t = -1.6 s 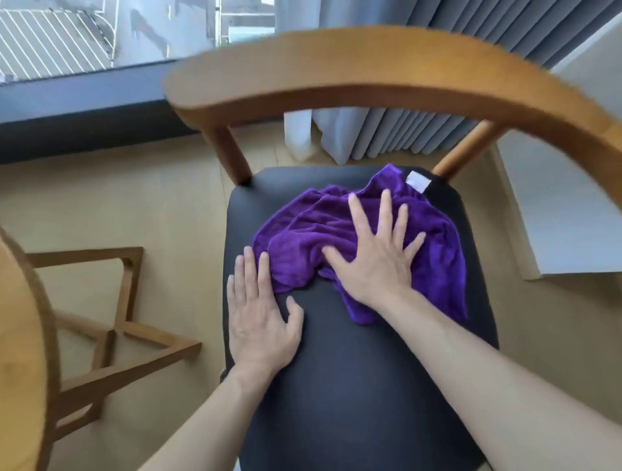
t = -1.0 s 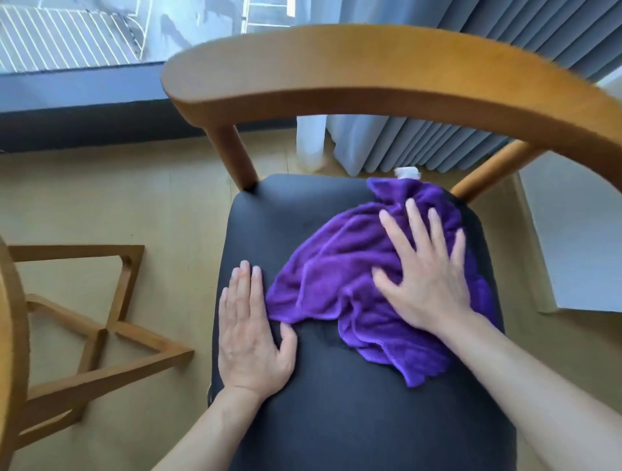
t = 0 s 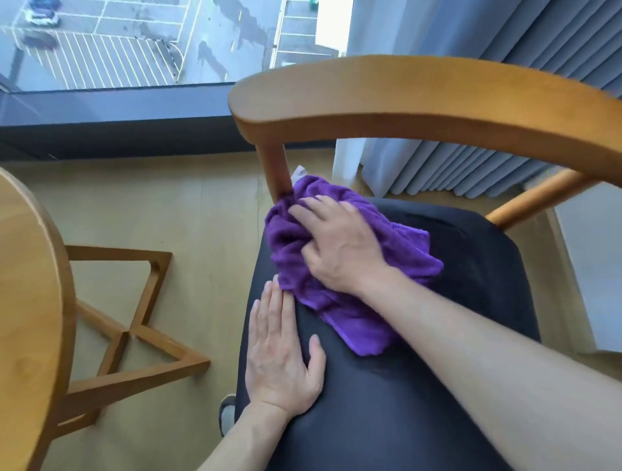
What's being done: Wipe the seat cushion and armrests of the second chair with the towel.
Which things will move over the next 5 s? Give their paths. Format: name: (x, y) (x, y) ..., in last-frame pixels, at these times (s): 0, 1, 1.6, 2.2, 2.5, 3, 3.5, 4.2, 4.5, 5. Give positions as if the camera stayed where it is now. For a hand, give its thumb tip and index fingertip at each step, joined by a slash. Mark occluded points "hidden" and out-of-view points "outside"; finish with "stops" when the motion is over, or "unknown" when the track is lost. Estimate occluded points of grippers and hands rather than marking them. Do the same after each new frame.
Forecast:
purple towel: (342, 260) (409, 258) (475, 308) (490, 299) (488, 318) (492, 294) (488, 378) (498, 417) (499, 403) (506, 422)
left hand: (312, 336)/(285, 291) (313, 338)/(300, 284) (411, 365)/(393, 244) (403, 360)/(393, 245) (402, 359)/(393, 243) (401, 359)/(392, 243) (404, 359)/(409, 271) (416, 407)/(450, 303) (412, 406)/(450, 307) (411, 404)/(451, 306)
right hand: (310, 243)/(299, 212) (387, 243)/(393, 204) (474, 322)/(464, 270) (483, 271)/(499, 235) (495, 296)/(524, 274) (490, 284)/(508, 246) (484, 398)/(483, 357) (512, 425)/(543, 399) (499, 413)/(531, 386) (485, 400)/(522, 375)

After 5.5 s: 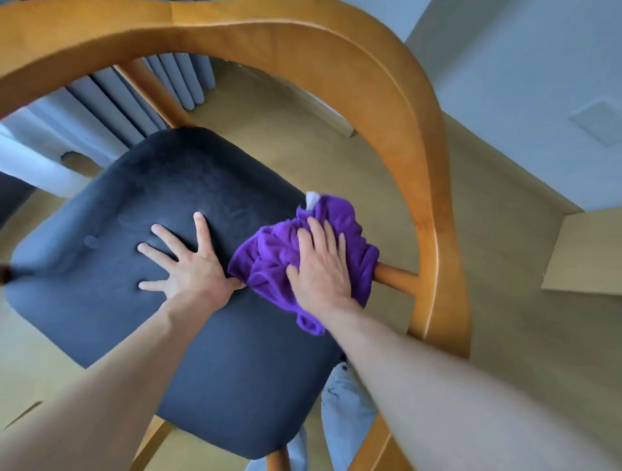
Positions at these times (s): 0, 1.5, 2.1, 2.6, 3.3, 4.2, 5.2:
purple towel: (306, 260) (275, 357) (260, 376) (263, 371) (240, 437) (165, 381) (156, 354)
left hand: (249, 281)/(197, 212) (230, 319)/(244, 242) (206, 358)/(200, 294) (213, 372)/(193, 309) (209, 467)/(220, 455) (183, 408)/(135, 400) (156, 343)/(95, 347)
right hand: (292, 267)/(301, 234) (257, 354)/(282, 337) (227, 406)/(253, 379) (238, 407)/(257, 382) outside/(255, 460) (183, 400)/(216, 357) (172, 285)/(145, 249)

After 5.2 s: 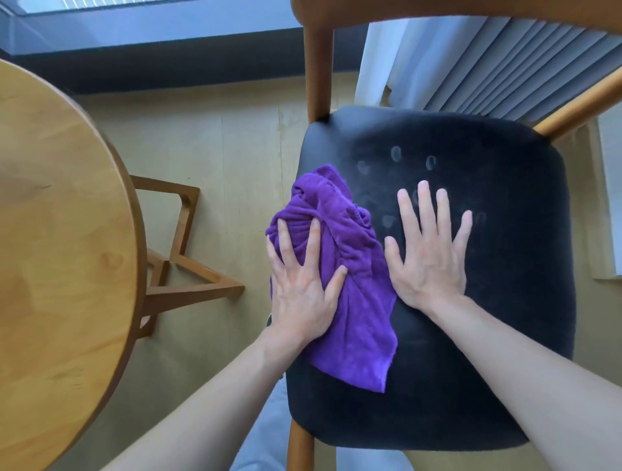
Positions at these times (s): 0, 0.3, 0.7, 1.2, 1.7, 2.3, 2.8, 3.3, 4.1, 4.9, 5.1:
purple towel: (335, 272) (342, 185) (329, 208) (349, 334) (348, 342) (415, 321) (444, 274) (419, 184) (401, 271) (469, 347) (468, 317)
left hand: (343, 265)/(313, 220) (345, 162)/(325, 124) (319, 250)/(316, 212) (356, 390)/(359, 341) (348, 401)/(328, 338) (370, 378)/(343, 303) (368, 392)/(346, 305) (363, 381)/(345, 305) (376, 393)/(348, 305) stops
right hand: (392, 239)/(408, 195) (393, 240)/(409, 196) (391, 239)/(407, 194) (408, 334)/(378, 271) (338, 375)/(327, 313) (411, 346)/(411, 319) (412, 283)/(416, 233) (421, 156)/(429, 126) (407, 298)/(414, 272) (503, 334)/(496, 305) (479, 347)/(483, 314)

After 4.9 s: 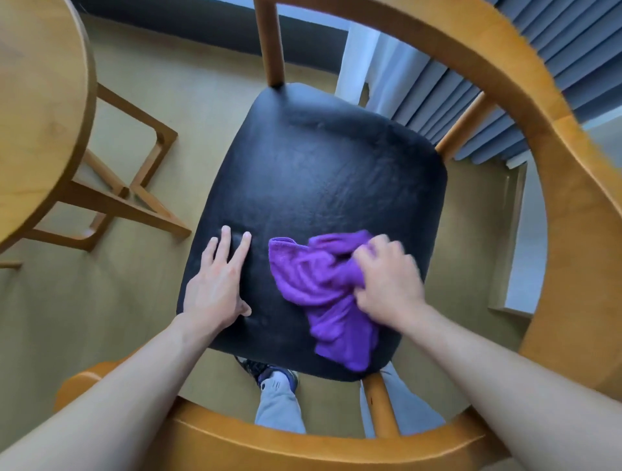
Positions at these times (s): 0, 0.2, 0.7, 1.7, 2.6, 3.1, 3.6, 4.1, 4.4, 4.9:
purple towel: (332, 289) (336, 264) (339, 265) outside outside outside outside outside (581, 425) (602, 200)
left hand: (254, 309)/(245, 226) (252, 310)/(243, 227) (245, 299)/(244, 228) (616, 246)/(526, 239) outside outside outside outside (605, 386)/(573, 368) outside/(616, 222)
right hand: (360, 286)/(362, 263) (338, 289)/(347, 264) (353, 251)/(367, 229) outside outside outside outside outside outside/(584, 363) (605, 172)/(594, 156)

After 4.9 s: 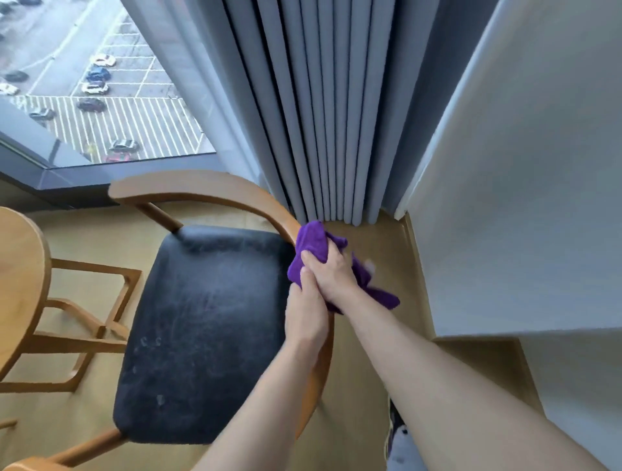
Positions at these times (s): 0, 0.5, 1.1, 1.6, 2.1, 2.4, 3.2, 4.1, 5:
purple towel: (326, 260) (293, 232) (249, 189) (130, 191) (173, 186) (134, 189) (169, 184) (277, 204) (339, 277)
left hand: (302, 268)/(318, 274) (314, 274)/(319, 287) (206, 189)/(186, 200) (201, 187)/(174, 189) (203, 182)/(181, 196) (201, 182)/(181, 194) (209, 190)/(185, 200) (248, 200)/(224, 185) (314, 275)/(316, 249)
right hand: (304, 250)/(320, 236) (280, 223)/(294, 213) (240, 190)/(238, 182) (120, 190)/(129, 193) (164, 188)/(167, 181) (123, 197)/(128, 182) (161, 197)/(164, 177) (268, 225)/(276, 196) (306, 295)/(332, 268)

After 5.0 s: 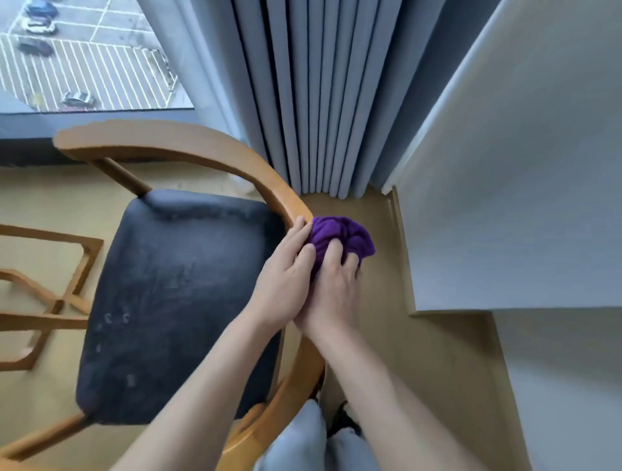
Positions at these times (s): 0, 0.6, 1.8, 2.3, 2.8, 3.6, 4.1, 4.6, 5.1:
purple towel: (338, 248) (329, 312) outside outside outside outside outside outside outside
left hand: (313, 244)/(313, 215) (330, 282)/(314, 224) outside/(283, 452) outside outside outside/(57, 462) outside/(136, 470) outside/(9, 459) outside
right hand: (301, 267)/(331, 237) (293, 333)/(340, 312) (162, 465)/outside outside outside outside/(102, 459) (165, 470)/(214, 435) outside/(61, 451) outside/(39, 455)

